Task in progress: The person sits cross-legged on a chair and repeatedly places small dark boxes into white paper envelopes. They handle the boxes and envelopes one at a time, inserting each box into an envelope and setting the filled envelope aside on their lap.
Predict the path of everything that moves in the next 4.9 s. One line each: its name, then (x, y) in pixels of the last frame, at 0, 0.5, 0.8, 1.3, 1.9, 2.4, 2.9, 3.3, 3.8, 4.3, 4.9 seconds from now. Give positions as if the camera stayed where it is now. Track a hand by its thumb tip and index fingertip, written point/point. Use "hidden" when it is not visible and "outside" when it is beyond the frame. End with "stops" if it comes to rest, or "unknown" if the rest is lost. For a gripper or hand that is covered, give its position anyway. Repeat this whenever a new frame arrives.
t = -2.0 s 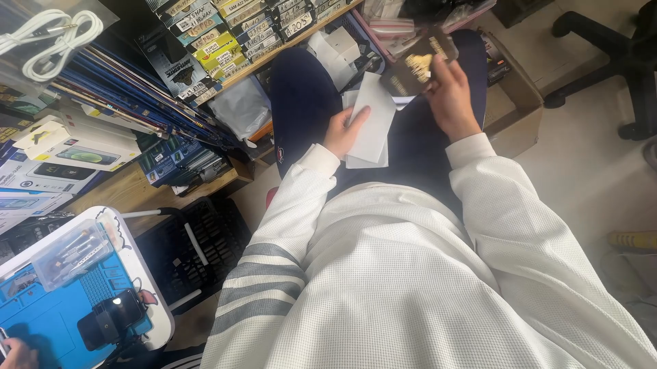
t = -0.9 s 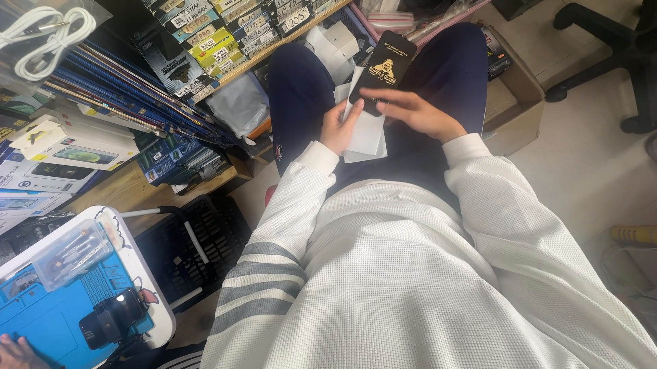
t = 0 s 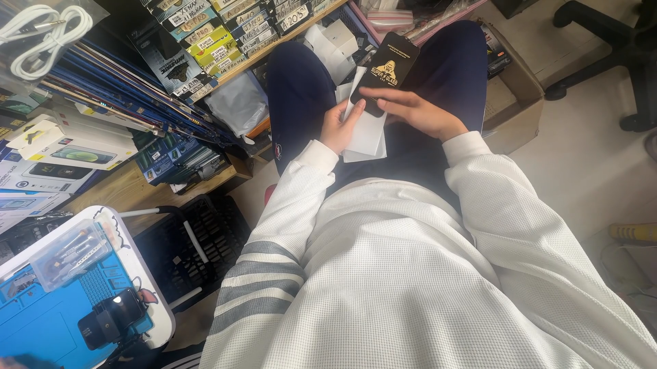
black screen protector with gold logo: (385, 74) (388, 80) (385, 77) (391, 82) (388, 76) (386, 78) (384, 72) (386, 77) (375, 66) (371, 65) (382, 74)
left hand: (367, 100)/(370, 111) (367, 105)/(372, 108) (365, 104)/(368, 109) (369, 108)/(372, 113) (369, 104)/(371, 115) (372, 104)/(372, 118) (364, 102)/(365, 113) (365, 105)/(370, 106) (358, 100)/(362, 102) (355, 95)/(358, 104) (365, 99)/(364, 111)
right hand: (379, 98)/(363, 89) (401, 71)/(405, 40) (378, 108)/(360, 87) (404, 68)/(401, 42) (372, 114)/(356, 98) (402, 69)/(405, 40) (379, 94)/(363, 91) (409, 62)/(411, 36) (371, 106)/(358, 95) (376, 95)/(367, 110) (402, 61)/(404, 35)

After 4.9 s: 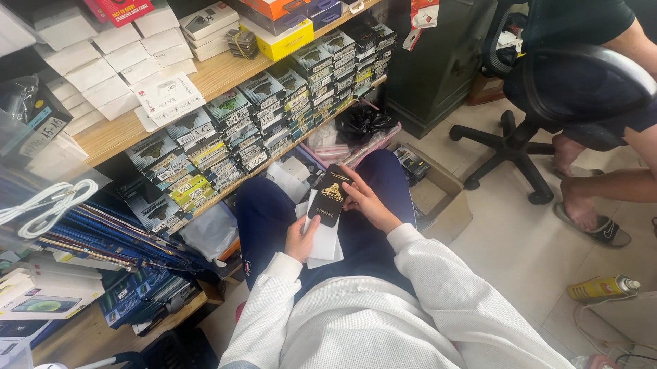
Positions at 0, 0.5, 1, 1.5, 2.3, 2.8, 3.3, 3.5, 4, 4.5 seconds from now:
right hand: (344, 184)/(342, 166) (326, 219)/(314, 209) (335, 196)/(338, 167) (332, 205)/(323, 189) (325, 211)/(317, 191) (323, 221)/(311, 203) (338, 190)/(341, 164) (334, 198)/(333, 171) (324, 219)/(310, 209) (327, 213)/(315, 199)

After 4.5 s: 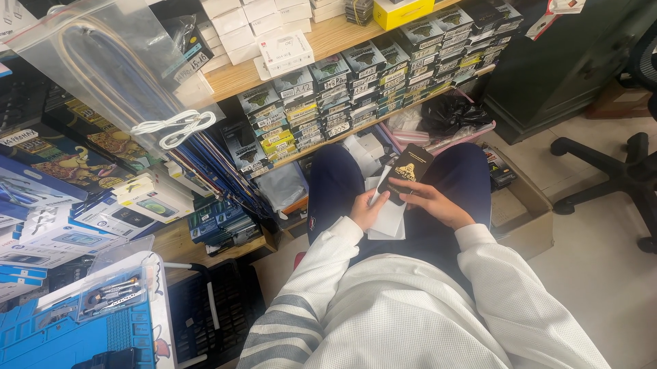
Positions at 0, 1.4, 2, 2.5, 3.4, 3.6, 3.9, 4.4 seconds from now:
right hand: (400, 194)/(389, 179) (410, 175)/(423, 145) (400, 188)/(395, 169) (400, 187)/(395, 168) (414, 178)/(418, 152) (401, 190)/(393, 174) (398, 197)/(385, 192) (422, 172)/(426, 155)

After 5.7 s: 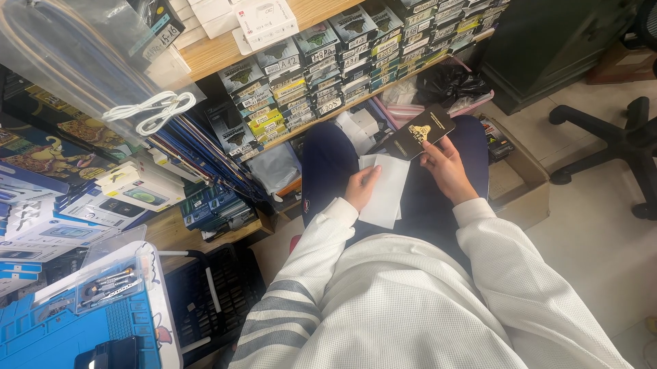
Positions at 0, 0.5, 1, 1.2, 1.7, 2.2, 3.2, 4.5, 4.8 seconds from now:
black screen protector with gold logo: (419, 132) (400, 149) (399, 156) (396, 157) hidden hidden hidden hidden hidden
white paper envelope: (384, 192) (385, 193) (385, 193) (385, 191) (386, 181) (508, 141) (502, 219) hidden hidden
white paper envelope: hidden hidden hidden hidden hidden (379, 196) (381, 197) (388, 184) (391, 176)
left hand: (382, 166)/(384, 167) (383, 166)/(385, 168) (385, 168)/(385, 169) (386, 165)/(384, 168) (387, 170)/(385, 170) (372, 174)/(388, 179) (374, 177)/(392, 183) (382, 171)/(385, 161) (382, 168)/(375, 155)
right hand: (425, 142)/(424, 133) (406, 154)/(401, 150) (413, 153)/(413, 133) (407, 159)/(406, 140) (402, 163)/(401, 154) (537, 155)/(544, 146) (494, 228)/(503, 223) (402, 163)/(401, 153) (413, 156)/(411, 148)

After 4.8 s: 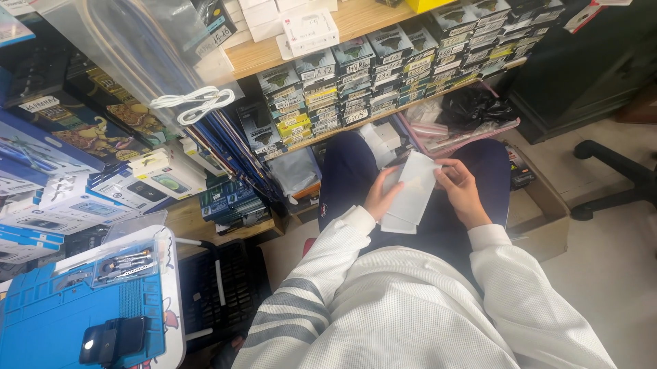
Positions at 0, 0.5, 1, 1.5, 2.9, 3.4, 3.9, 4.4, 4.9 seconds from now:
white paper envelope: (411, 189) (411, 192) (409, 201) (412, 201) (400, 204) stops
left hand: (403, 179)/(397, 166) (416, 182)/(409, 180) (415, 188)/(415, 187) (418, 189)/(416, 195) (408, 187)/(404, 186) (404, 184)/(402, 183) (406, 187)/(405, 184) (400, 185)/(401, 182) (406, 188)/(406, 186)
right hand: (435, 171)/(435, 163) (436, 166)/(430, 167) (423, 175)/(420, 180) (435, 167)/(432, 173) (439, 167)/(444, 156) (428, 180)/(426, 156) (437, 174)/(431, 156) (409, 198)/(399, 179) (441, 168)/(449, 143)

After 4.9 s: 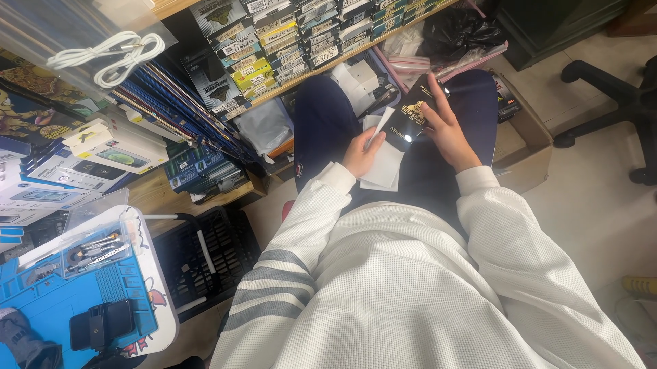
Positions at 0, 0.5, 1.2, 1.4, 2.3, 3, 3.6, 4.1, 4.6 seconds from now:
black screen protector with gold logo: (414, 113) (406, 104) (409, 107) (403, 103) (406, 105) (406, 104) (403, 105) (414, 111) (411, 108)
right hand: (423, 104)/(431, 73) (390, 144)/(379, 131) (418, 112)/(426, 78) (398, 132)/(392, 106) (428, 106)/(431, 79) (413, 121)/(420, 86) (395, 139)/(391, 106) (419, 111)/(425, 80) (393, 143)/(381, 132)

